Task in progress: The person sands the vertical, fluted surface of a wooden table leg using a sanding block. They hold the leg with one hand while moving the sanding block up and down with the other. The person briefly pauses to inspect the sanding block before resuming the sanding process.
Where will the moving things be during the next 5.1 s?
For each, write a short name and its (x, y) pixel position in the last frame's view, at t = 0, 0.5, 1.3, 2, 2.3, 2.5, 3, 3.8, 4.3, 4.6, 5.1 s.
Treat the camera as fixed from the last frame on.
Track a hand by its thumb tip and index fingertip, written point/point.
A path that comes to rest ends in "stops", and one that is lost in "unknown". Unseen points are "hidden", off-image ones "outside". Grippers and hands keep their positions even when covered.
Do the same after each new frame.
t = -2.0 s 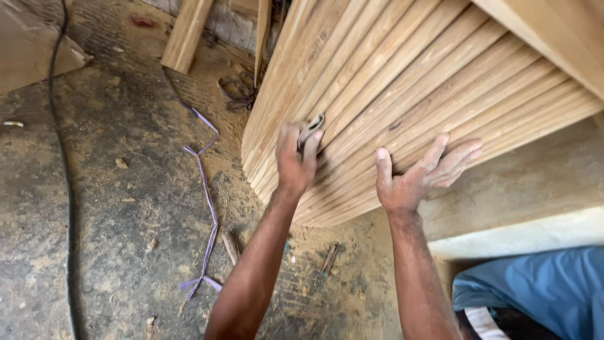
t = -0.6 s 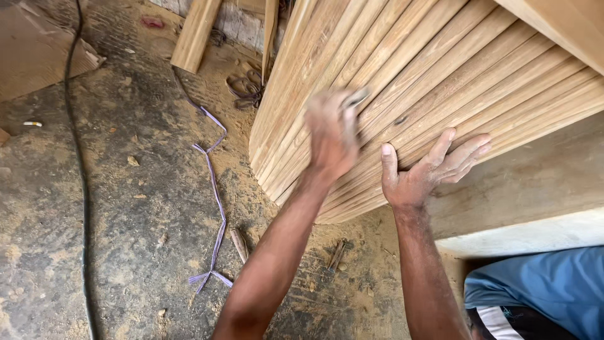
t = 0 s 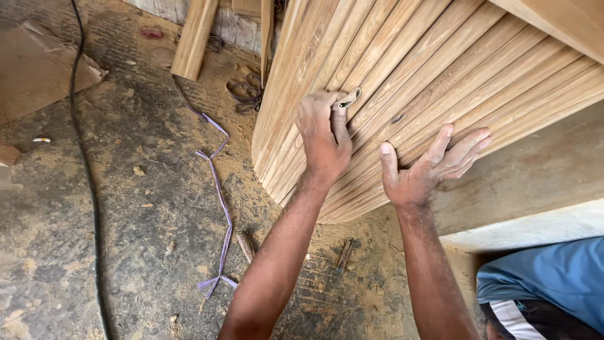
folded piece of sandpaper: (345, 100) (331, 119) (321, 148) (342, 107) (325, 136) (345, 108) (355, 107) (378, 130) (382, 114) (410, 42) (419, 24)
left hand: (336, 117)/(339, 110) (328, 128)/(333, 125) (320, 154)/(321, 140) (330, 124)/(331, 107) (324, 142)/(325, 127) (333, 125)/(336, 106) (344, 119)/(347, 106) (378, 131)/(374, 113) (386, 119)/(378, 113) (386, 71)/(386, 52) (391, 53)/(399, 33)
right hand: (384, 147)/(453, 128) (387, 148)/(455, 128) (395, 153)/(459, 132) (390, 147)/(456, 125) (392, 151)/(457, 129) (393, 149)/(459, 129) (403, 147)/(475, 127) (402, 152)/(473, 136) (400, 153)/(476, 136) (393, 151)/(461, 127) (397, 152)/(464, 128)

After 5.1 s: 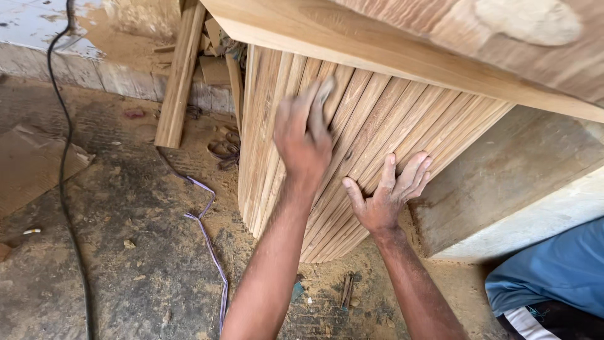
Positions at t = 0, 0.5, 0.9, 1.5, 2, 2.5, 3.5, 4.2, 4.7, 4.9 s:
folded piece of sandpaper: (325, 90) (323, 88) (293, 171) (307, 114) (299, 152) (293, 170) (413, 155) (421, 138) (423, 151) (419, 153)
left hand: (310, 113)/(311, 98) (312, 110)/(314, 96) (291, 176)/(291, 163) (313, 127)/(309, 120) (304, 148)/(297, 148) (295, 166)/(283, 167) (275, 56)/(286, 56) (375, 89)/outside (393, 115)/(309, 42) (401, 154)/(390, 133)
right hand: (345, 185)/(389, 158) (345, 185)/(390, 158) (345, 187)/(391, 161) (354, 185)/(401, 159) (361, 178)/(409, 154) (360, 186)/(410, 160) (403, 174)/(441, 141) (407, 147)/(436, 131) (419, 154)/(428, 149) (417, 168)/(431, 142)

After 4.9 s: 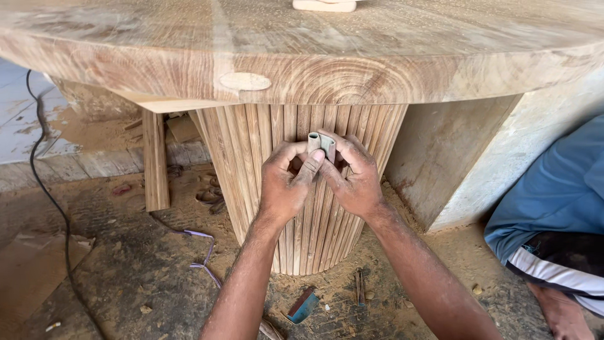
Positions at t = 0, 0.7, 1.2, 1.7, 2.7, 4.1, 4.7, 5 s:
folded piece of sandpaper: (321, 147) (306, 152) (307, 154) (309, 150) (314, 149) (312, 146) (316, 150) (316, 150)
left hand: (310, 152)/(297, 140) (307, 155)/(301, 140) (312, 159)/(312, 160) (310, 165)/(317, 162) (317, 151)/(316, 153) (303, 155)/(303, 141) (305, 158)/(306, 146) (307, 160)/(308, 149)
right hand: (321, 159)/(325, 137) (323, 163)/(328, 146) (324, 163)/(326, 148) (332, 165)/(326, 155) (335, 157)/(334, 138) (333, 155)/(342, 147) (334, 154)/(336, 149) (333, 155)/(335, 151)

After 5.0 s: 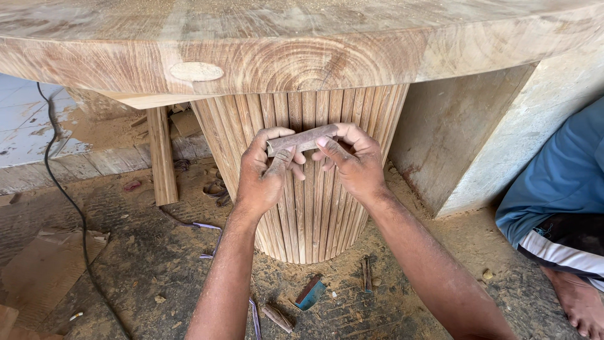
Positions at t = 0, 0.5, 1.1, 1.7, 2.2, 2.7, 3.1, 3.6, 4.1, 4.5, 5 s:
folded piece of sandpaper: (302, 140) (302, 144) (288, 144) (287, 154) (286, 160) (306, 137) (312, 117) (306, 147) (305, 180) (306, 122) (311, 139)
left hand: (293, 150)/(294, 139) (287, 150)/(288, 142) (275, 137)/(273, 150) (272, 153)/(268, 142) (298, 152)/(287, 151) (195, 120)/(189, 110) (121, 117)/(101, 104) (124, 122)/(77, 96) (137, 127)/(79, 104) (131, 132)/(81, 107) (155, 132)/(95, 112)
right hand: (319, 144)/(322, 139) (323, 144)/(326, 135) (313, 162)/(308, 156) (310, 162)/(301, 144) (291, 171)/(295, 162) (307, 149)/(313, 142) (308, 131)/(316, 132) (307, 149)/(313, 156) (313, 176)/(319, 186) (309, 129)/(317, 136) (308, 154)/(314, 172)

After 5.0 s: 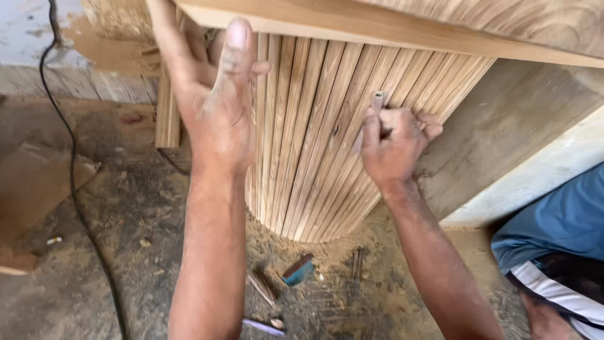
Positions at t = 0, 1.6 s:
folded piece of sandpaper: (374, 111) (319, 184)
left hand: (243, 43)/outside (149, 40)/outside
right hand: (366, 128)/(365, 149) (325, 184)/(324, 198)

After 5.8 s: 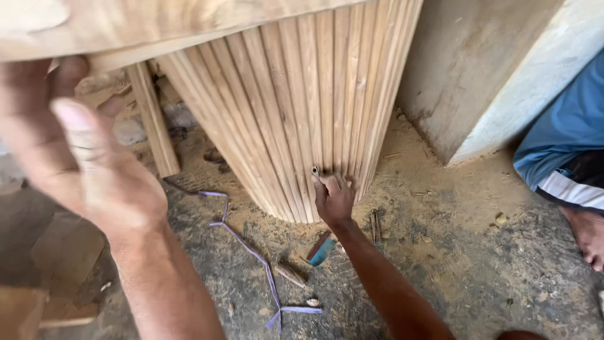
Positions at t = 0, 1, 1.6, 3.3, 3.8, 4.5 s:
folded piece of sandpaper: (317, 178) (320, 134) (309, 100) (301, 191) (289, 103) (293, 89)
left hand: (85, 117)/(63, 89) (116, 131)/(56, 97) (126, 126)/(44, 90) (127, 115)/(59, 80) unknown
right hand: (319, 178)/(319, 177) (323, 146)/(323, 151) (308, 123)/(311, 134) (304, 197)/(306, 204) (289, 126)/(294, 139) (291, 113)/(292, 126)

